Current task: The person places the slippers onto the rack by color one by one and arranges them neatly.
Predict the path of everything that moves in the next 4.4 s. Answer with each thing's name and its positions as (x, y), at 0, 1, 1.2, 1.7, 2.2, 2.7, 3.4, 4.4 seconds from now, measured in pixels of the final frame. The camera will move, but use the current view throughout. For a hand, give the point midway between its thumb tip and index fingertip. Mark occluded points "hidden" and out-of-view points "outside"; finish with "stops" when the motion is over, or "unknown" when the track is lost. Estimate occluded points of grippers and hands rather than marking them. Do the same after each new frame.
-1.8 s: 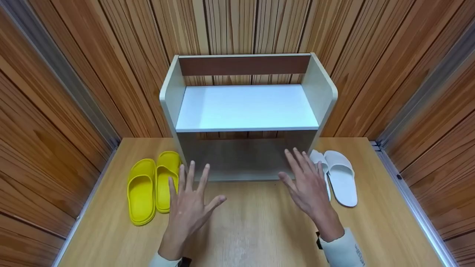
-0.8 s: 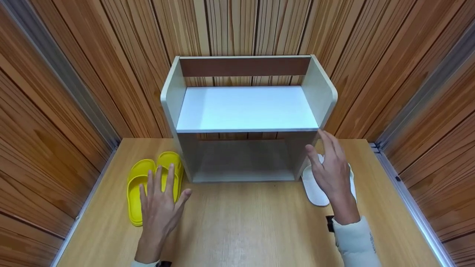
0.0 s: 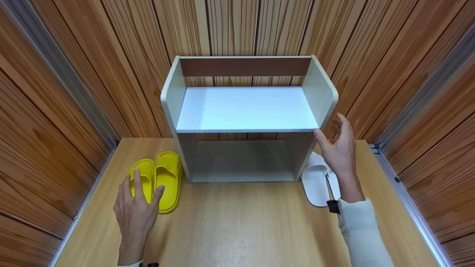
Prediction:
yellow slipper: (142, 187) (142, 187) (142, 187) (142, 187) (142, 187) (139, 190) (139, 189) (130, 183)
left hand: (153, 176) (126, 185) (128, 188) (137, 193) (137, 199) (142, 203) (133, 201) (119, 198)

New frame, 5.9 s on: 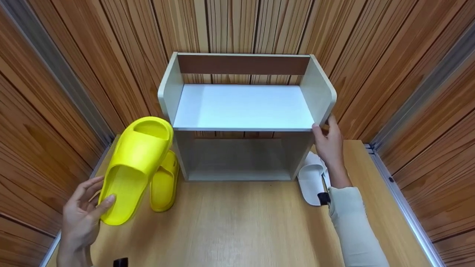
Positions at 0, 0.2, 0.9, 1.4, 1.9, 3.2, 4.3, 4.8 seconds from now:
yellow slipper: (134, 169) (141, 166) (165, 152) (178, 140) (182, 131) (214, 113) (229, 105) (229, 105)
left hand: (114, 187) (119, 184) (146, 171) (160, 161) (165, 151) (201, 120) (220, 108) (220, 109)

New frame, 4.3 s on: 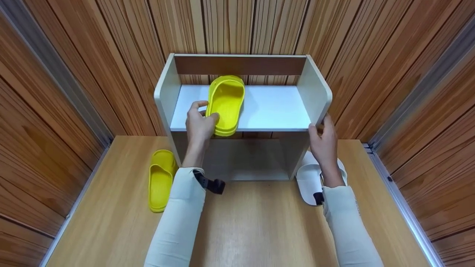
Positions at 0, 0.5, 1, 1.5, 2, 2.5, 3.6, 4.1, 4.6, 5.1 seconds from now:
left hand: (216, 109) (217, 109) (217, 111) (218, 112) (217, 113) (202, 121) (162, 158) (164, 162) (161, 163) (161, 165)

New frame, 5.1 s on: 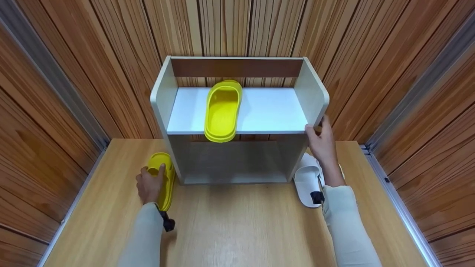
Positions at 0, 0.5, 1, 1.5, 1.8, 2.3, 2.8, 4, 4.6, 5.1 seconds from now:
yellow slipper: (161, 180) (161, 180) (160, 180) (153, 180) (149, 182) (143, 172) (132, 163) (151, 146) (184, 138) (209, 130)
left hand: (158, 168) (158, 173) (158, 174) (150, 172) (143, 171) (136, 162) (125, 156) (144, 143) (181, 134) (206, 121)

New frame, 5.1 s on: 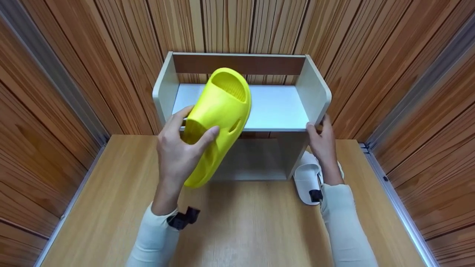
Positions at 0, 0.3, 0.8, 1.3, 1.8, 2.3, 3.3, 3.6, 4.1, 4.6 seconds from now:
yellow slipper: (215, 126) (229, 121) (239, 114) (251, 104) (258, 107) (260, 105) (264, 114) stops
left hand: (208, 118) (221, 112) (231, 100) (246, 87) (255, 89) (259, 87) (266, 98) (258, 91) (258, 91) (253, 91)

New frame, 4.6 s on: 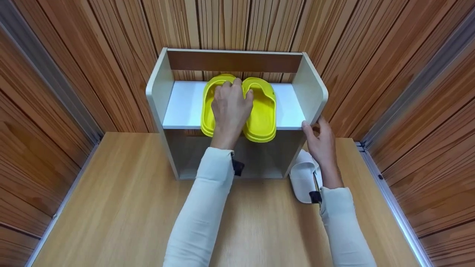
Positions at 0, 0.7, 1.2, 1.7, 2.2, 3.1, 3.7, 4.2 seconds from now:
white slipper: hidden (327, 177) (327, 177) (327, 177) (327, 177) (329, 175) (334, 173) (337, 169)
left hand: (249, 89) (209, 106) (168, 110) (165, 115) (170, 115) stops
right hand: (312, 118) (330, 131) (341, 154) (344, 175) (341, 190) (341, 195) (350, 189) (356, 185)

